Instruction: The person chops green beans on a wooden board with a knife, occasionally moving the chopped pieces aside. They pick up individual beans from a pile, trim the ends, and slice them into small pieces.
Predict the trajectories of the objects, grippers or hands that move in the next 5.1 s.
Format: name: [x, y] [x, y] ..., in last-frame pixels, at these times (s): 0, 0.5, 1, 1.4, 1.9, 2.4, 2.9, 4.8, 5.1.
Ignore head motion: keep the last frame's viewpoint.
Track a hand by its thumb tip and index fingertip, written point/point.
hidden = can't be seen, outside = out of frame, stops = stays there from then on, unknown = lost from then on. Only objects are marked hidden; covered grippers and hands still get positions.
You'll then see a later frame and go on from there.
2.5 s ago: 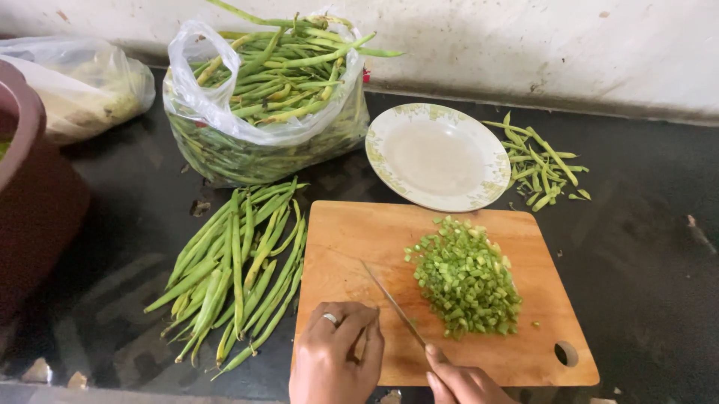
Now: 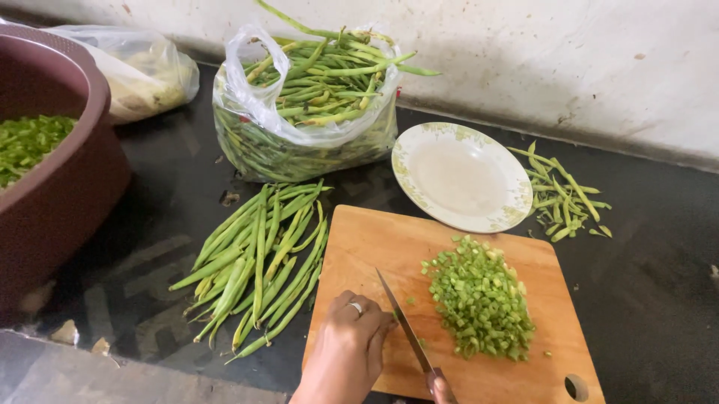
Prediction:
knife with brown handle: hidden [410, 333] [415, 347] [406, 345] [413, 343] [400, 334] [405, 344] [401, 353] [395, 352]

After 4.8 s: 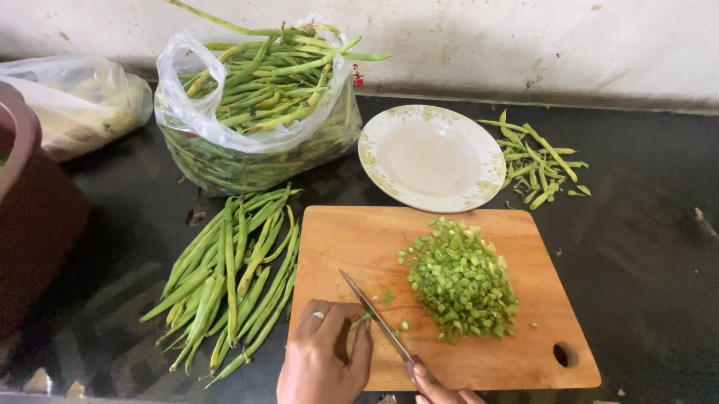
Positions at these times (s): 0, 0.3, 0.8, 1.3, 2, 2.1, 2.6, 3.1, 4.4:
knife with brown handle: [398, 345] [392, 345] [392, 346] [396, 352] [372, 320] [367, 317] [421, 320] [410, 328] [435, 308]
left hand: [361, 326]/[358, 313] [359, 328]/[355, 321] [354, 329]/[351, 326] [356, 326]/[354, 321] [357, 324]/[354, 317] [355, 323]/[352, 316] [348, 324]/[348, 318] [472, 252]/[467, 238] [243, 235]/[222, 233]
right hand: [423, 386]/[423, 374] [421, 369]/[422, 348] [422, 382]/[412, 371] [421, 383]/[414, 369] [400, 368]/[393, 339] [392, 366]/[384, 330] [455, 366]/[455, 340] [432, 362]/[428, 339] [465, 345]/[462, 320]

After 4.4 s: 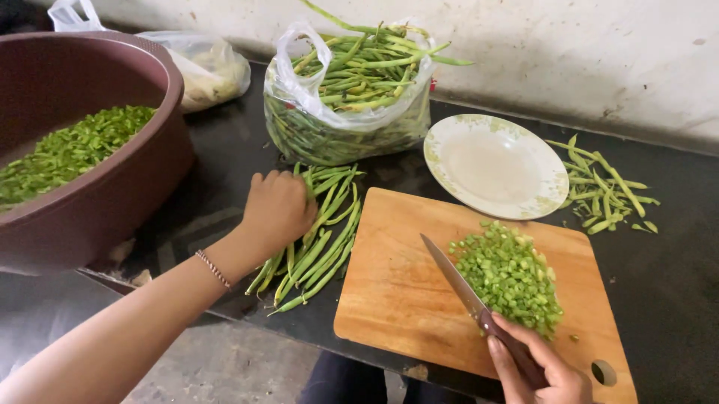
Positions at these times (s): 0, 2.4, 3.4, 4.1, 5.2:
knife with brown handle: [472, 303] [422, 306] [489, 278] [484, 265] [538, 315]
long green bean: hidden [359, 297] [459, 253] [457, 249] [412, 222]
pile of chopped green beans: [507, 279] [507, 279] [517, 282] [523, 274] [507, 276]
left hand: [311, 203]/[295, 199] [417, 298]/[411, 289] [501, 255]/[472, 276] [488, 244]/[468, 262] [453, 233]/[438, 255]
right hand: [495, 343]/[497, 319] [429, 356]/[433, 336] [515, 346]/[522, 317] [488, 324]/[491, 270] [533, 352]/[546, 319]

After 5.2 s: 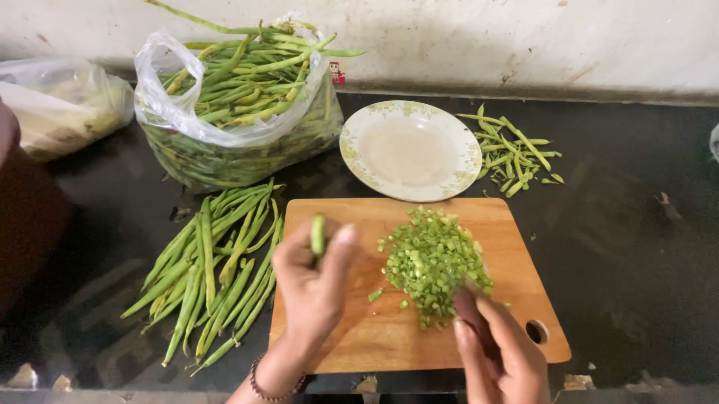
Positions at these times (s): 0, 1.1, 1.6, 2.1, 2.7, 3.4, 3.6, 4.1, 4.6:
knife with brown handle: [463, 296] [370, 328] [358, 320] [344, 311] [359, 267] [309, 257] [312, 264] [364, 225] [552, 112]
long green bean: [318, 236] [299, 338] [308, 349] [319, 350] [304, 362] [301, 384] [302, 381] [304, 371] [308, 355]
left hand: [362, 239]/[353, 264] [326, 322]/[319, 312] [329, 330]/[327, 323] [337, 336]/[329, 327] [320, 329]/[318, 312] [314, 341]/[312, 322] [317, 337]/[314, 321] [321, 336]/[317, 320] [318, 338]/[320, 320]
right hand: [464, 334]/[470, 298] [401, 374]/[397, 340] unknown

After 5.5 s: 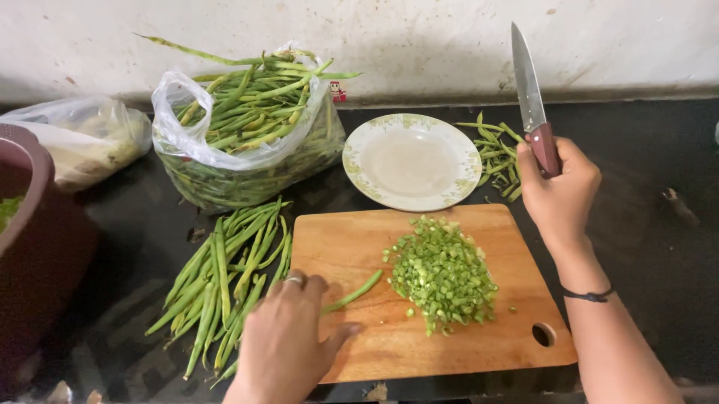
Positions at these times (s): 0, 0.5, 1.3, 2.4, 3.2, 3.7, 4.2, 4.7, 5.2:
knife with brown handle: [534, 114] [425, 289] [394, 333] [399, 330] [379, 327] [391, 336] [388, 336] [368, 321] [363, 314]
long green bean: [337, 304] [306, 328] [301, 331] [300, 337] [299, 338] stops
left hand: [355, 329]/[321, 295] [357, 313]/[356, 299] [354, 311]/[352, 302] [350, 315]/[349, 305] [347, 321]/[340, 312] [348, 319]/[345, 311] [348, 320]/[346, 314] [345, 319]/[344, 310] [345, 325]/[344, 317]
right hand: [524, 145]/[531, 149] [449, 324]/[455, 300] [414, 373]/[413, 347] [421, 373]/[420, 348] [417, 365]/[404, 346] [417, 378]/[412, 353] [408, 378]/[406, 355] [399, 370]/[384, 333] [388, 364]/[374, 325]

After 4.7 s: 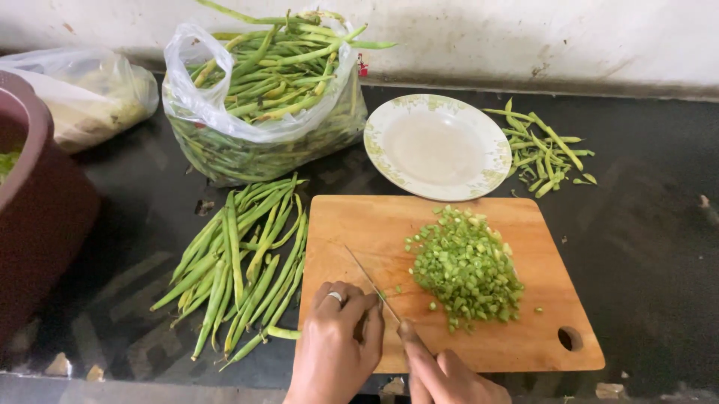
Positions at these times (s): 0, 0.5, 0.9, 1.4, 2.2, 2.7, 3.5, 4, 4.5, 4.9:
knife with brown handle: [391, 310] [388, 303] [406, 309] [405, 320] [385, 313] [405, 314] [377, 298] [396, 299] [414, 299] [422, 301]
left hand: [374, 309]/[373, 299] [374, 314]/[373, 307] [372, 309]/[370, 299] [373, 308]/[372, 303] [367, 313]/[364, 306] [369, 305]/[364, 298] [370, 315]/[366, 304] [371, 311]/[364, 306] [363, 316]/[356, 312] [366, 313]/[364, 309]
right hand: [422, 362]/[408, 323] [412, 355]/[400, 315] [430, 357]/[421, 329] [432, 363]/[429, 337] [421, 364]/[403, 326] [430, 357]/[429, 331] [404, 347]/[389, 312] unknown

